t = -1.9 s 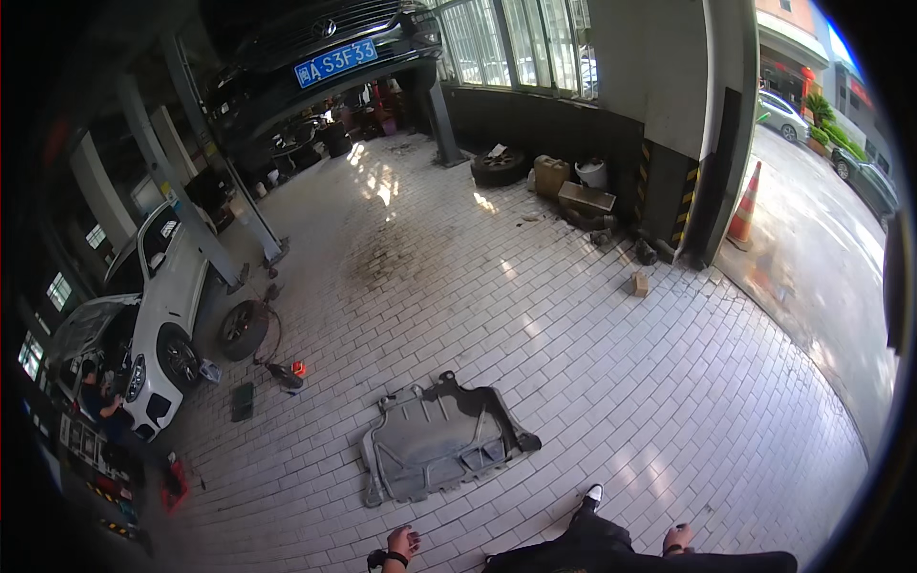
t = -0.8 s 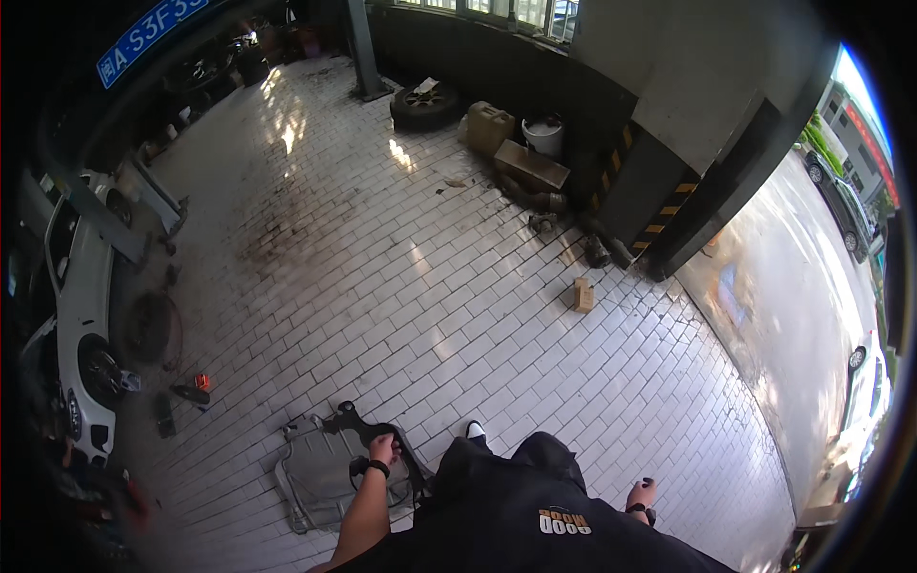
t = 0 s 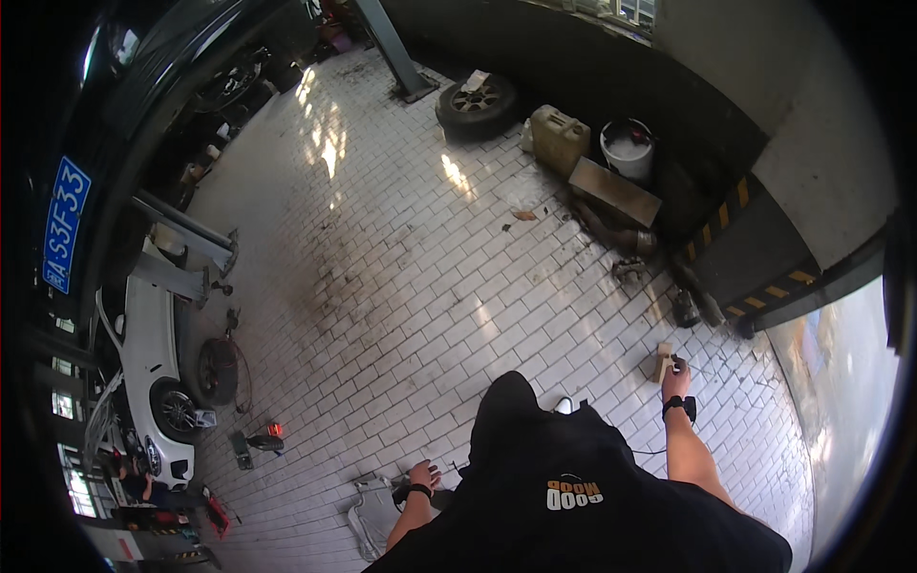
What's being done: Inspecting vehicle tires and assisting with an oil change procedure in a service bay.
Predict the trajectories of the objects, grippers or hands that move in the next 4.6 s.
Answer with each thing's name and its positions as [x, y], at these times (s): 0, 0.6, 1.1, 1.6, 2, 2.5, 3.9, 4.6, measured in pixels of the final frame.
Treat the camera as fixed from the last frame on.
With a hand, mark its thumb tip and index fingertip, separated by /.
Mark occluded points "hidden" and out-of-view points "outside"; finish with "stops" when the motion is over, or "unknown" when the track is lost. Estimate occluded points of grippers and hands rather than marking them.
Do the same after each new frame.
left hand: [427, 463]/[429, 462] [386, 212]/[385, 209] [337, 79]/[331, 76] [313, 27]/[307, 22] [304, 20]/[302, 18] [298, 16]/[299, 13] [305, 19]/[304, 18] [298, 17]/[298, 14]
right hand: [671, 367]/[675, 360] [645, 249]/[651, 244] [592, 120]/[596, 116] [506, 24]/[508, 20] [453, 16]/[454, 13] [349, 25]/[346, 23] [351, 37]/[348, 38] [349, 40]/[346, 41]

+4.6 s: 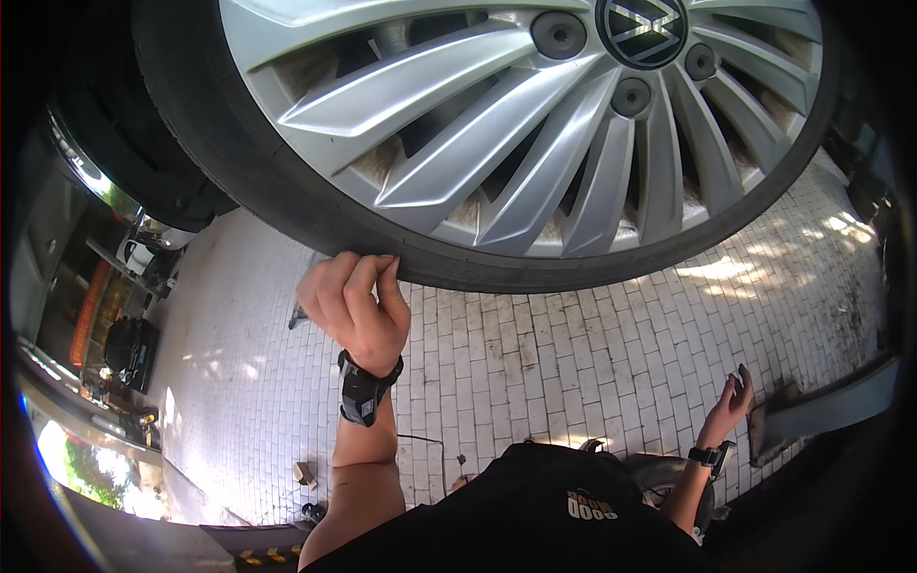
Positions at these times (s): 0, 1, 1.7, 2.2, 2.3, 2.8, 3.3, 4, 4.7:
left hand: [381, 261]/[377, 261] [466, 268]/[460, 262] [464, 290]/[456, 290] [434, 292]/[423, 298] [433, 291]/[422, 295] [448, 286]/[427, 287] [359, 265]/[314, 229] [364, 272]/[312, 233] [199, 73]/[154, 31]
right hand: [736, 379]/[743, 369] [737, 376]/[745, 366] [739, 381]/[746, 370] [735, 374]/[741, 363] [733, 373]/[740, 361] [734, 373]/[741, 360] [736, 366]/[742, 354] [699, 290]/[731, 242] [703, 290]/[726, 242]

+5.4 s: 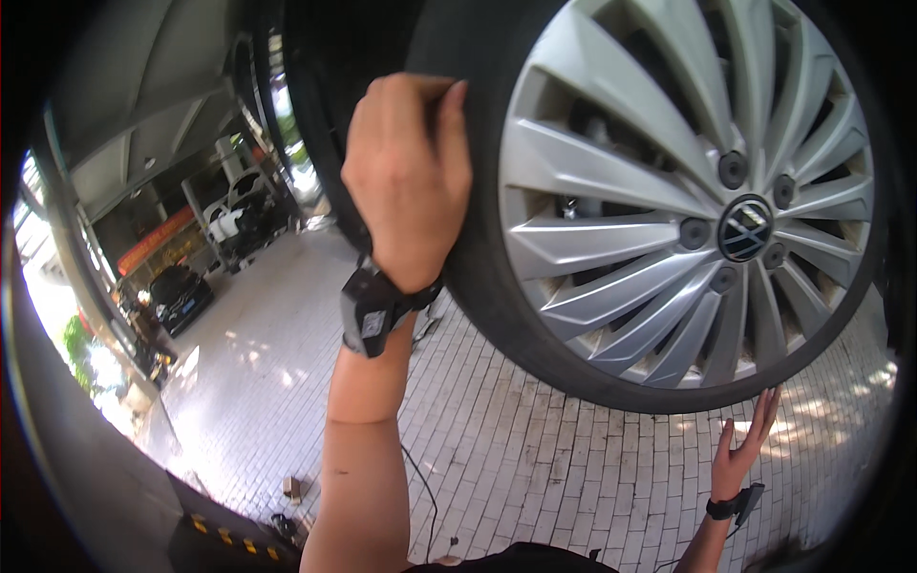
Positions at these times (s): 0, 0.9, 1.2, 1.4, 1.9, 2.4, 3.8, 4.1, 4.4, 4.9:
right hand: [737, 422]/[764, 388] [733, 418]/[762, 388] [736, 424]/[762, 392] [735, 451]/[759, 421] [690, 465]/[710, 433] [642, 461]/[662, 422] [755, 490]/[769, 468] [746, 485]/[755, 462] [727, 462]/[738, 436] [645, 486]/[652, 475]

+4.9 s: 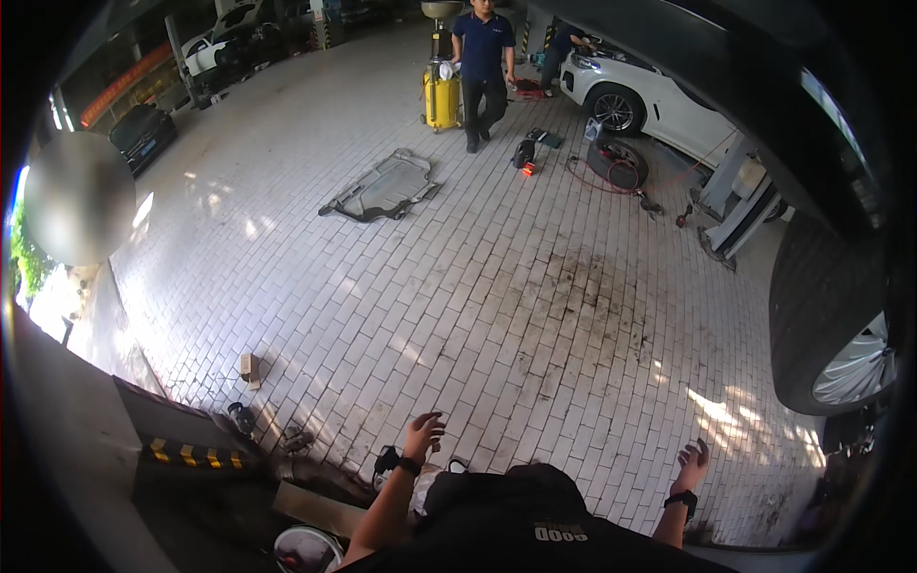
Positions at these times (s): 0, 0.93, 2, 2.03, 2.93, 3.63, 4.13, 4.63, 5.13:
left hand: [435, 422]/[441, 417] [310, 367]/[319, 369] [344, 278]/[347, 285] [341, 279]/[345, 287] [339, 305]/[332, 307] [374, 293]/[374, 296] [376, 302]/[378, 305] [384, 278]/[386, 281] [373, 287]/[377, 278]
right hand: [696, 451]/[700, 442] [568, 334]/[567, 335] [463, 451]/[464, 450] [459, 451]/[460, 450] [483, 435]/[483, 437] [534, 399]/[531, 406] [549, 400]/[545, 404] [533, 401]/[530, 402] [566, 351]/[565, 352]

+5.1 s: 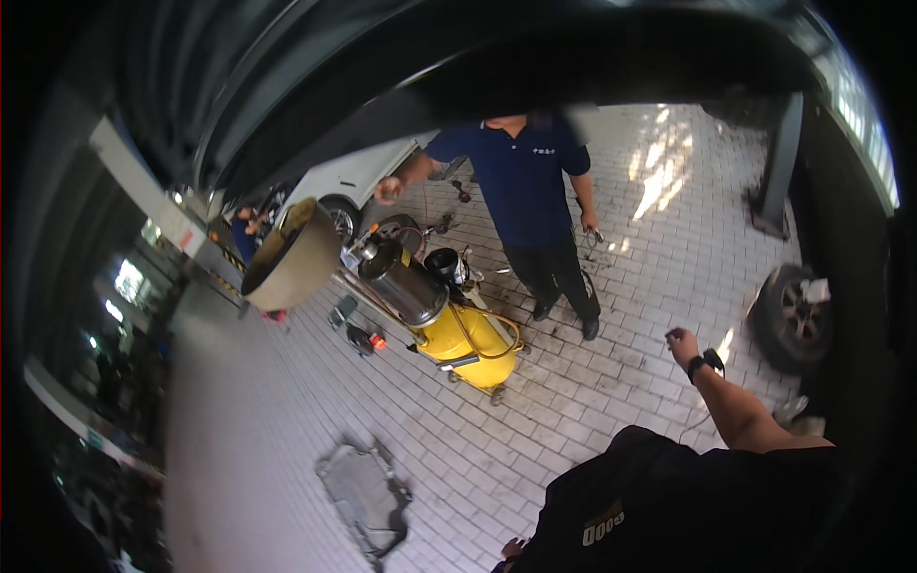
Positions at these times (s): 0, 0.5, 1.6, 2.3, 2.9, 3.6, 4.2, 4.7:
left hand: [531, 539]/[517, 535] [465, 525]/[464, 526] [461, 533]/[458, 531] [486, 492]/[485, 492] [488, 493]/[485, 493] [498, 489]/[497, 490] [488, 476]/[486, 475] [471, 510]/[469, 510]
right hand: [671, 336]/[669, 337] [715, 417]/[715, 412] [739, 430]/[738, 426] [745, 441]/[746, 438] [748, 448]/[749, 444] [749, 398]/[749, 394] [747, 421]/[749, 416] [740, 462]/[741, 457]

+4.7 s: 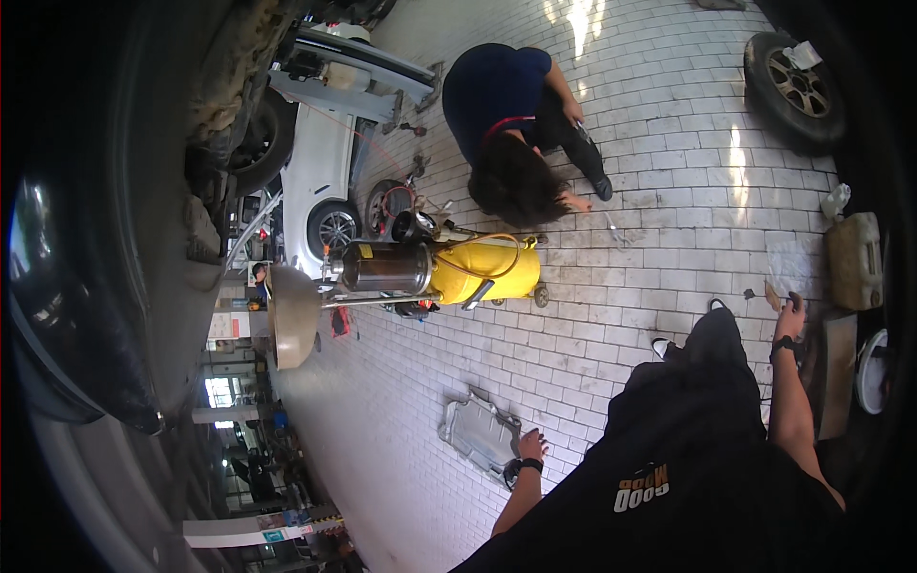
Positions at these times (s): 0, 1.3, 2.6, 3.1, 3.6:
left hand: [536, 431]/[538, 430] [569, 424]/[568, 422] [523, 415]/[525, 414] [526, 429]/[525, 425] [537, 453]/[535, 450]
right hand: [792, 301]/[792, 293] [806, 241]/[807, 232] [789, 282]/[793, 273] unknown

